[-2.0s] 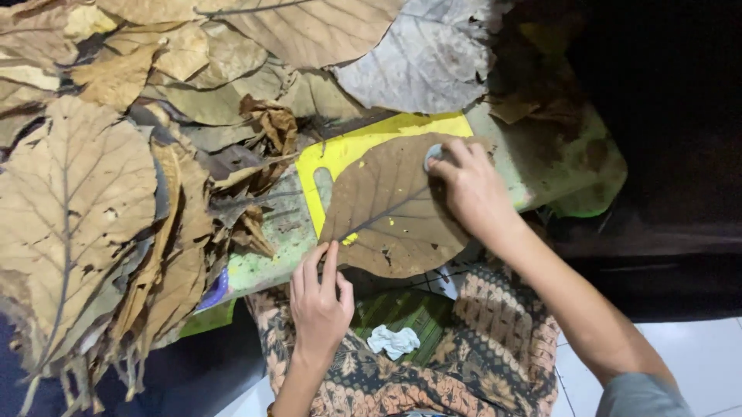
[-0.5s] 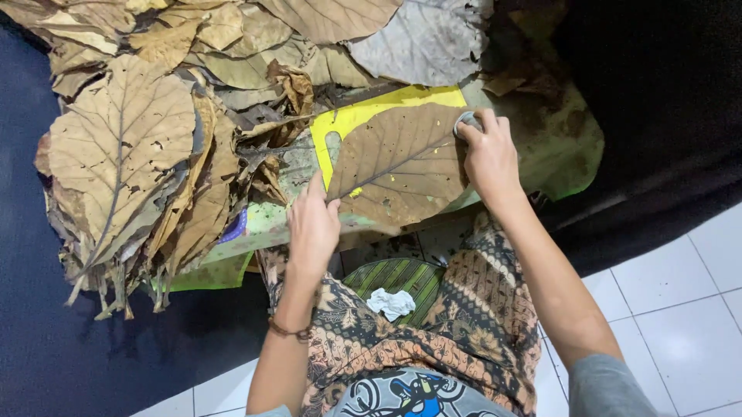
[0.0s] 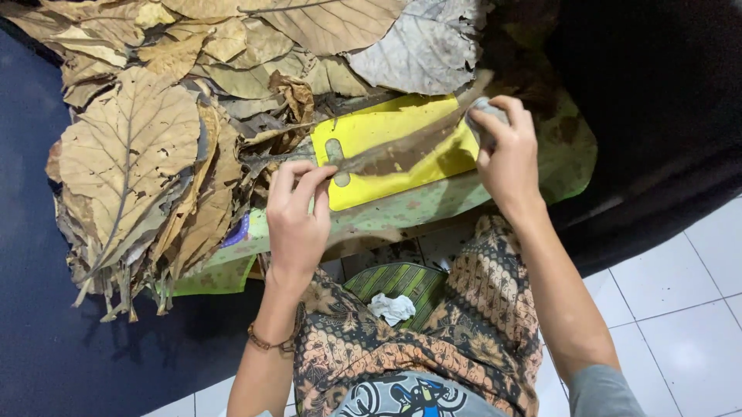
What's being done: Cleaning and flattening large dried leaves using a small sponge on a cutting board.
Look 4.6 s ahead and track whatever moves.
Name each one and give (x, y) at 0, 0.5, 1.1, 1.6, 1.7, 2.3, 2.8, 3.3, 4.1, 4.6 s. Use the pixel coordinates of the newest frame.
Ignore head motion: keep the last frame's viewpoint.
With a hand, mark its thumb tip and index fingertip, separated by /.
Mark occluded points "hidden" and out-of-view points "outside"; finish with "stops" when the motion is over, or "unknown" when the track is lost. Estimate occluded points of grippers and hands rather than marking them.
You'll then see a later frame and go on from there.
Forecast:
large gray-brown dried leaf: (403, 147) (390, 134) (378, 125) (373, 127) (374, 129) (376, 131) (377, 133) (388, 145) (381, 150) (381, 144)
small pale blue sponge: (485, 115) (499, 139) (349, 177) (369, 162) (378, 151) (345, 186) (396, 134) (356, 188) (404, 139) (371, 181)
left hand: (324, 178)/(337, 171) (330, 208)/(347, 192) (327, 222)/(339, 200) (331, 225)/(338, 199) (332, 227)/(339, 200) (334, 227)/(338, 202) (333, 228)/(340, 202) (328, 234)/(337, 211) (329, 231)/(336, 210) (328, 219)/(338, 205)
right hand: (488, 137)/(470, 118) (505, 154)/(489, 133) (357, 190)/(340, 184) (373, 176)/(366, 172) (383, 164)/(374, 161) (365, 213)/(338, 191) (414, 153)/(392, 141) (373, 206)/(348, 196) (415, 151)/(399, 145) (389, 201)/(364, 188)

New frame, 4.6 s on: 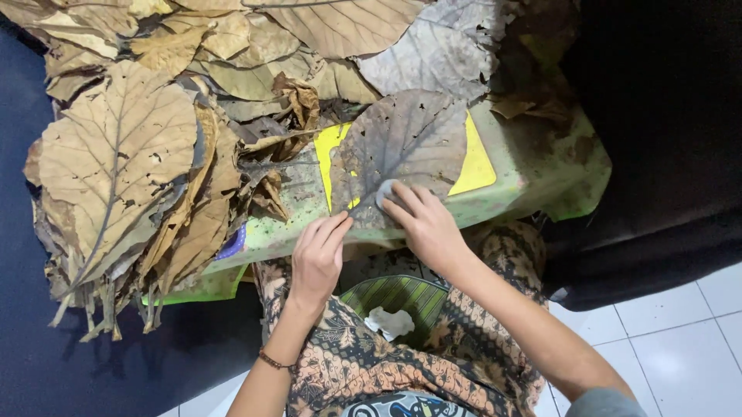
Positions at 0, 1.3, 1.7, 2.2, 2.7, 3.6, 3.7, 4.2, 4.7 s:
large gray-brown dried leaf: (400, 154) (399, 170) (400, 172) (400, 172) (400, 166) (430, 162) stops
small pale blue sponge: (387, 193) (449, 135) (451, 135) (425, 159) (456, 125) (364, 191) (363, 181) (364, 150) (384, 164)
left hand: (340, 231)/(351, 217) (339, 230)/(352, 225) (338, 229)/(350, 226) (336, 230)/(349, 225) (337, 226)/(350, 218) (355, 221)/(370, 216) stops
right hand: (405, 214)/(380, 201) (468, 152)/(445, 141) (467, 150)/(446, 139) (440, 175)/(418, 165) (466, 142)/(450, 128) (383, 202)/(368, 198) (381, 193)/(368, 187) (384, 167)/(360, 151) (401, 181)/(382, 170)

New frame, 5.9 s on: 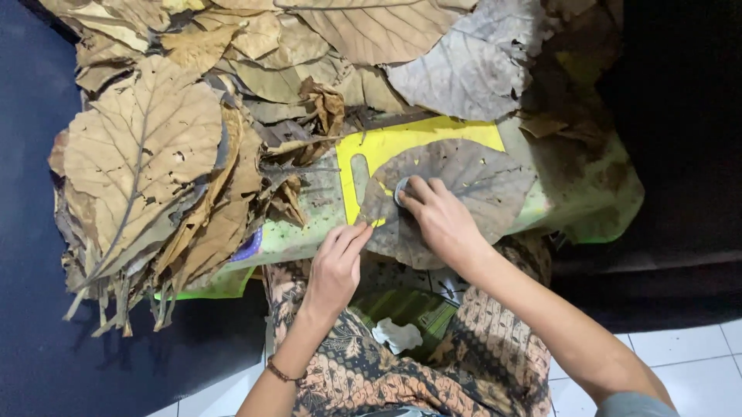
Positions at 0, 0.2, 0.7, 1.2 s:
small pale blue sponge: (403, 191) (404, 169) (403, 178) (410, 170)
right hand: (424, 208)/(404, 201) (417, 184)/(401, 180) (423, 192)/(395, 184) (426, 183)/(407, 178)

